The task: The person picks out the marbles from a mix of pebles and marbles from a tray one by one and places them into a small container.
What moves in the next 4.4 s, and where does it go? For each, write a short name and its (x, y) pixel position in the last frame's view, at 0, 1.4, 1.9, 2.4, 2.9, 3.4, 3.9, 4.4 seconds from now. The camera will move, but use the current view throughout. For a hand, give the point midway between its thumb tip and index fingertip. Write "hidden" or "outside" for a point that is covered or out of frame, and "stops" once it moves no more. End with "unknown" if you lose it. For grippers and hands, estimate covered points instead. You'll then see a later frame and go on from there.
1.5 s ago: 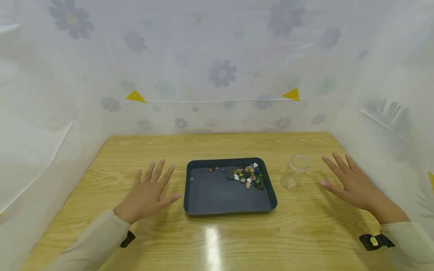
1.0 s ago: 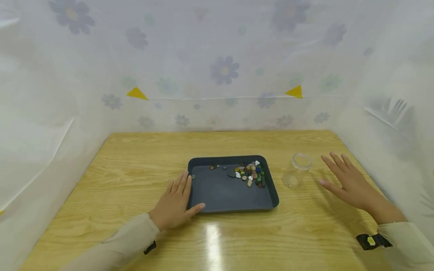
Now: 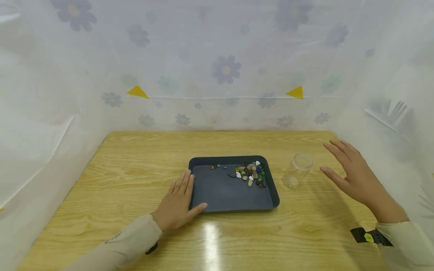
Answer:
dark amber marble: (262, 185) (262, 185) (262, 185) (262, 185) (262, 184) (264, 174) (297, 152) (302, 160)
right hand: (323, 157) (264, 183) (263, 187) (263, 187) (264, 186) (266, 177) (298, 152) (304, 160)

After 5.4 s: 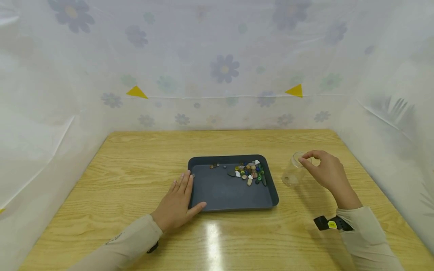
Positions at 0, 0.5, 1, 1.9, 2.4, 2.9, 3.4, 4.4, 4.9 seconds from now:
green glass marble: (259, 178) (259, 178) (259, 178) (259, 178) (259, 178) (259, 179) (259, 179) (277, 161) (304, 158)
right hand: (302, 159) (303, 159) (297, 155) (261, 175) (262, 180) (262, 181) (262, 180) (279, 162) (306, 157)

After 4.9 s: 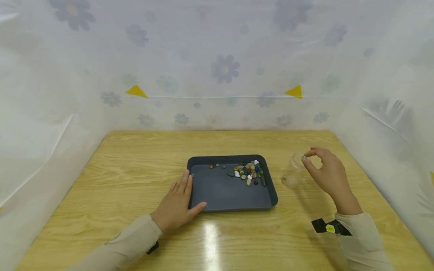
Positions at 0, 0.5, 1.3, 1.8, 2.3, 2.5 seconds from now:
green glass marble: (304, 158) (302, 160) (294, 181) (294, 181) hidden hidden
right hand: (305, 158) (304, 161) (304, 162) (304, 158) (284, 160) unknown

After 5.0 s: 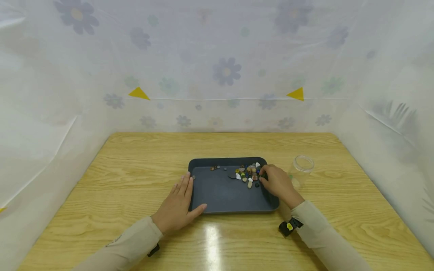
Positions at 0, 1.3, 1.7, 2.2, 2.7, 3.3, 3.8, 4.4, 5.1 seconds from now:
pale green glass marble: (260, 176) (295, 157) (306, 162) (305, 164) (304, 165) (295, 183) (295, 183) hidden hidden
right hand: (262, 177) (296, 157) (308, 162) (307, 165) (307, 166) (307, 166) (307, 165) (296, 157) (262, 170)

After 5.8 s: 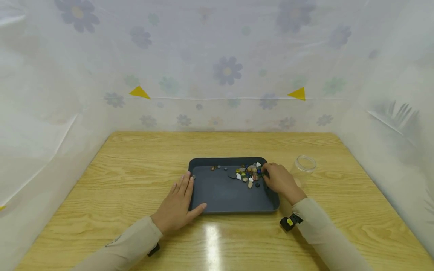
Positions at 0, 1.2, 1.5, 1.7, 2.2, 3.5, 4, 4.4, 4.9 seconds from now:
green glass marble: (264, 174) (264, 174) (263, 174) (262, 171) (266, 160) (307, 163) (305, 163) (294, 182) (294, 182)
right hand: (264, 174) (265, 178) (264, 175) (263, 173) (268, 162) (309, 165) stops

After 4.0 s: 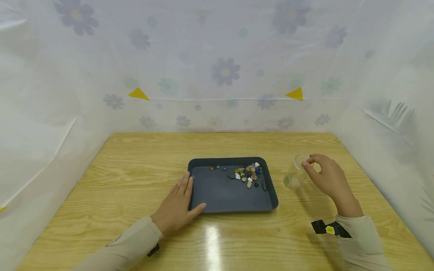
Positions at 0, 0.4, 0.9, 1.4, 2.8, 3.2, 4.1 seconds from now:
green glass marble: (303, 163) (292, 181) (292, 181) hidden hidden hidden hidden
right hand: (306, 164) (305, 163) (305, 164) (290, 158) (263, 168) stops

